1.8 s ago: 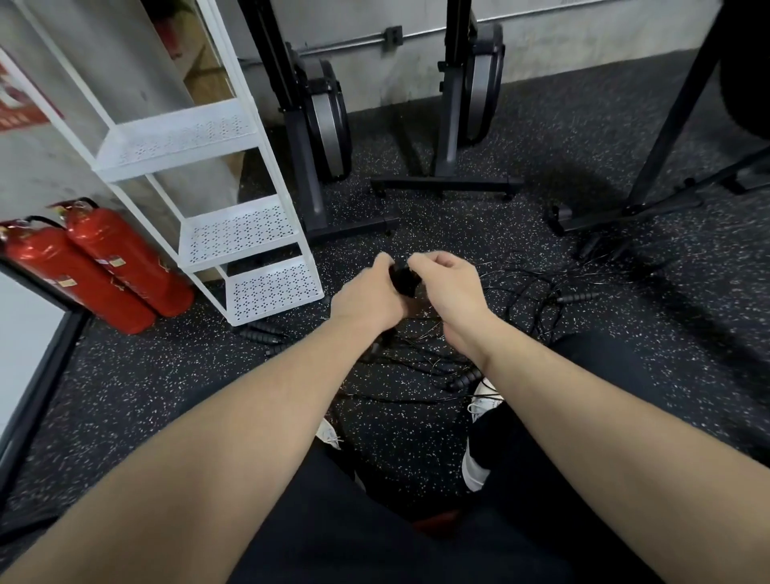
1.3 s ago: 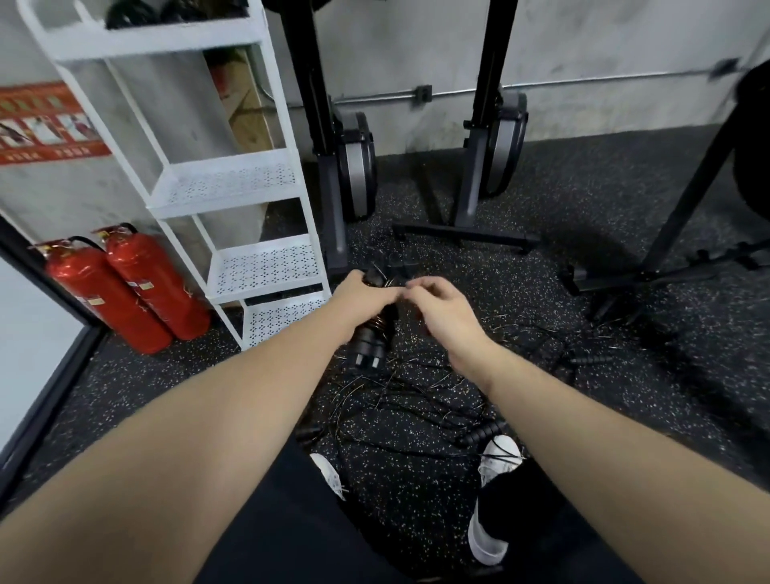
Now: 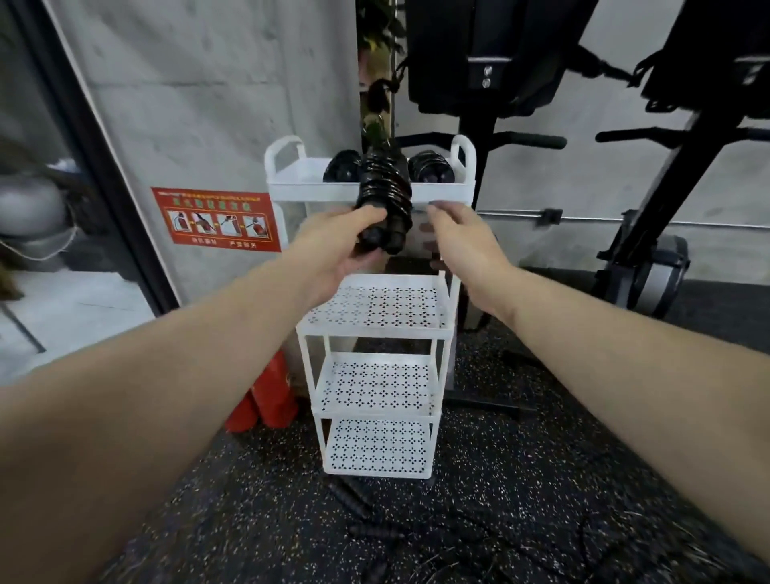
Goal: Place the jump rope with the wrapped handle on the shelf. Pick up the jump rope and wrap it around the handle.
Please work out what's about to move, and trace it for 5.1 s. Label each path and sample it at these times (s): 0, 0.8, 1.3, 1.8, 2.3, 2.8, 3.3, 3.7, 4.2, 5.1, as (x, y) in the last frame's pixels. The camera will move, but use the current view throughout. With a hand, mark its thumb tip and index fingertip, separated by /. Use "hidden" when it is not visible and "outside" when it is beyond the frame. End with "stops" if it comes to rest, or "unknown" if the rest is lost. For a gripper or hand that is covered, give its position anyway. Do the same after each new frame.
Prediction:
black jump rope with foam handles: (384, 199) (305, 138) (315, 160) (303, 166) hidden hidden hidden hidden hidden hidden
black jump rope with foam handles: hidden hidden hidden hidden hidden outside outside outside (485, 575) (573, 537)
left hand: (383, 217)/(376, 216) (294, 137)/(291, 136) (301, 167)/(304, 167) (406, 291)/(408, 285) (562, 562)/(560, 545) (526, 566)/(522, 556) outside outside outside (529, 502)/(533, 520)
right hand: (430, 207)/(423, 204) (351, 205)/(337, 169) (353, 208)/(338, 168) (464, 337)/(450, 324) outside outside outside outside outside (556, 569)/(559, 574)

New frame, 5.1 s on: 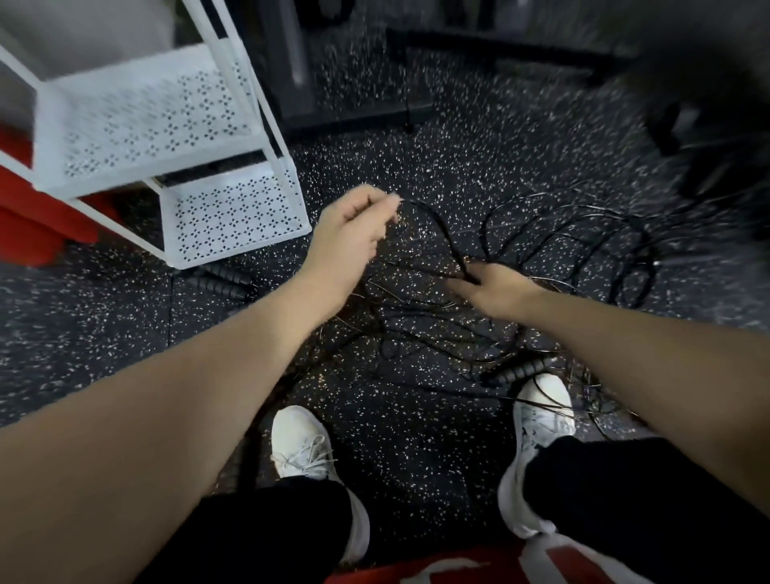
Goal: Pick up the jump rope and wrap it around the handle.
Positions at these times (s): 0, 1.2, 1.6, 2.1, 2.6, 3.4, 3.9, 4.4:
left hand: (390, 202)/(393, 225) (664, 512)/outside (669, 554)/(719, 549) outside outside/(755, 540) unknown
right hand: (446, 276)/(454, 278) outside (620, 548)/(593, 462) outside outside (603, 581)/outside (740, 548)/outside outside

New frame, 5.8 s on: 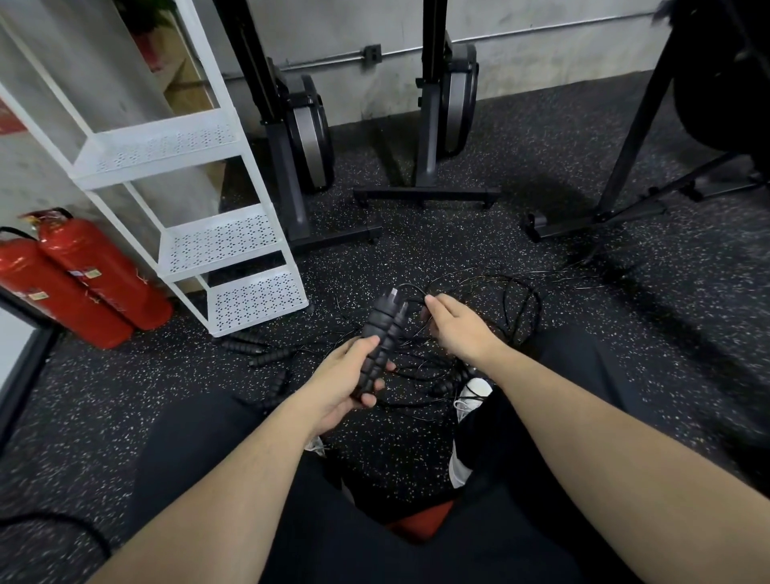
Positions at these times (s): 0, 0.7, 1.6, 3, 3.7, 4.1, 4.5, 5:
black jump rope with foam handles: (380, 340) (373, 344) (354, 346) (357, 336) (420, 393) (407, 400) (375, 379) (361, 346)
left hand: (376, 341)/(386, 348) (371, 333)/(388, 345) (374, 326)/(382, 340) (367, 356)/(385, 350) (395, 430)/(401, 374) (388, 430)/(379, 386) (385, 388)/(380, 374) (373, 372)/(365, 352)
right hand: (428, 294)/(424, 319) (420, 297)/(413, 296) (375, 357)/(372, 363) (399, 355)/(422, 365) (412, 365)/(425, 366) (378, 377)/(397, 378) (369, 360)/(372, 372) (364, 364)/(373, 383)

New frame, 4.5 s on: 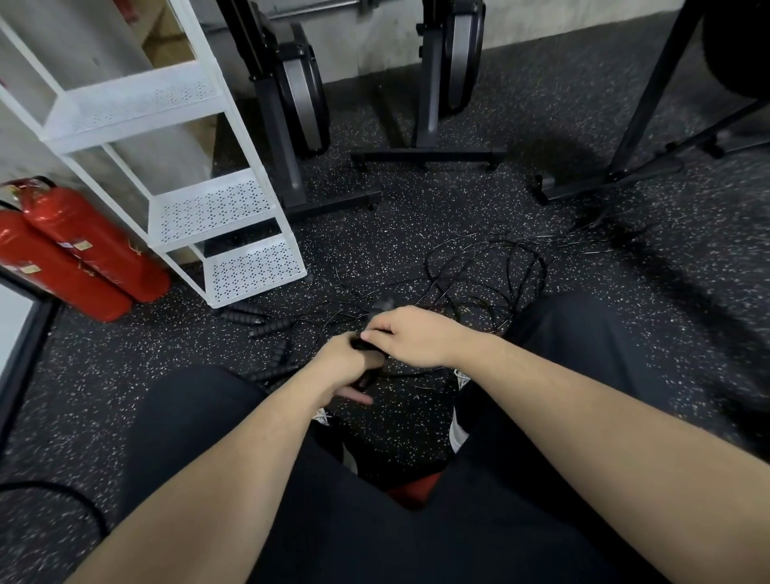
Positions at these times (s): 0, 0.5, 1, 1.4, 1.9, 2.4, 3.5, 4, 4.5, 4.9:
black jump rope with foam handles: (372, 349) (356, 316) (368, 305) (364, 295) (369, 294) (340, 277) (390, 315) (419, 355) (415, 364) (412, 367)
left hand: (383, 359)/(378, 344) (370, 342)/(362, 322) (383, 330)/(381, 315) (374, 315)/(380, 301) (363, 285)/(373, 300) (332, 274)/(347, 286) (371, 304)/(392, 330) (399, 353)/(403, 345) (406, 367)/(401, 331) (414, 376)/(410, 342)
right hand: (365, 330)/(368, 342) (359, 334)/(369, 354) (377, 318)/(381, 328) (375, 311)/(373, 326) (368, 308)/(369, 319) (379, 302)/(387, 331) (396, 328)/(410, 330) (417, 321)/(422, 324) (400, 330)/(414, 321) (385, 339)/(403, 332)

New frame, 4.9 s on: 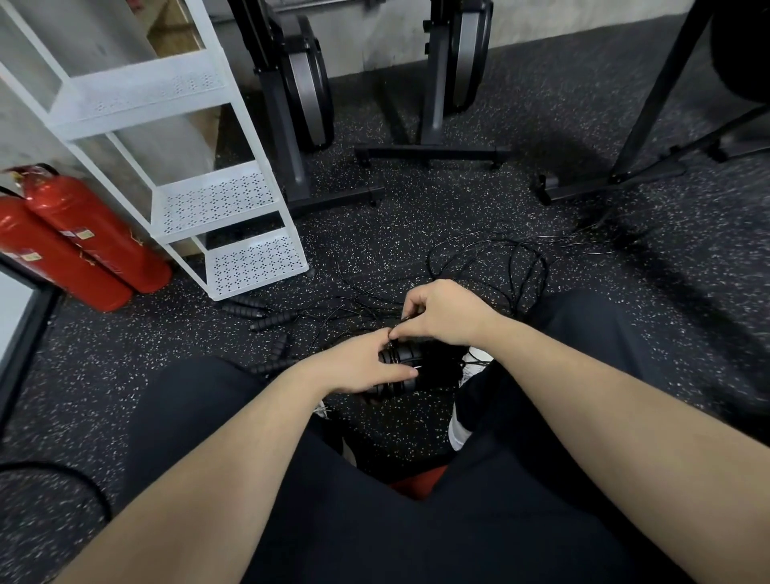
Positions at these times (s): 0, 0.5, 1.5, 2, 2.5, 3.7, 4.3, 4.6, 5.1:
black jump rope with foam handles: (415, 361) (379, 346) (360, 293) (354, 287) (343, 282) (409, 366) (408, 361) (402, 351) (385, 339)
left hand: (417, 370)/(414, 336) (390, 331)/(378, 333) (350, 284)/(357, 302) (336, 283)/(356, 298) (329, 276)/(359, 287) (393, 358)/(404, 338) (404, 358)/(405, 350) (401, 342)/(389, 342) (392, 320)/(385, 321)
right hand: (389, 333)/(407, 326) (387, 318)/(405, 334) (392, 299)/(392, 324) (386, 308)/(384, 322) (395, 302)/(414, 328) (411, 337)/(412, 336) (396, 329)/(396, 332) (392, 325)/(386, 319) (391, 308)/(400, 330)

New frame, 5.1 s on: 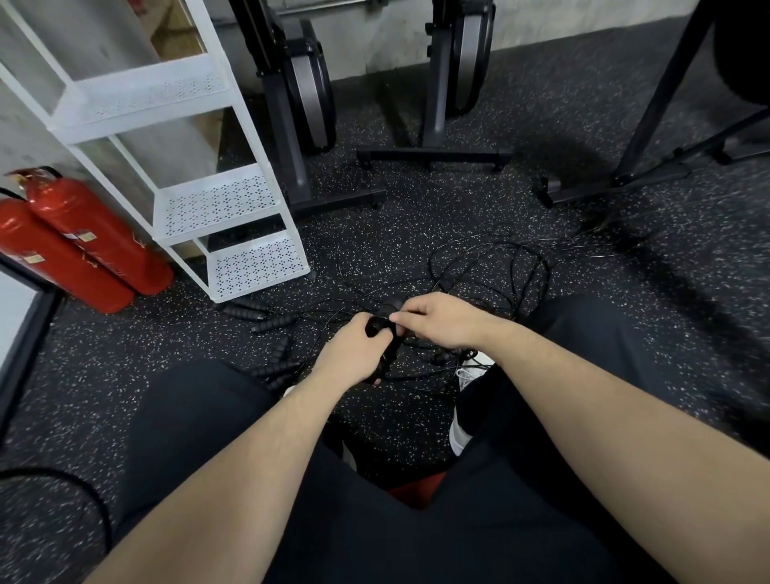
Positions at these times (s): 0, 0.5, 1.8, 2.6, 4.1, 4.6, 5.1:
black jump rope with foam handles: (385, 343) (373, 335) (326, 295) (375, 315) (382, 308) (376, 324) (371, 323)
left hand: (392, 325)/(386, 325) (368, 321)/(371, 334) (319, 279)/(339, 297) (366, 297)/(395, 317) (392, 316)/(381, 288) (383, 310)/(382, 300) (370, 307)/(383, 307)
right hand: (392, 313)/(400, 334) (392, 308)/(404, 336) (397, 296)/(401, 322) (399, 314)/(411, 326) (386, 313)/(381, 303) (386, 296)/(397, 323) (389, 299)/(399, 323)

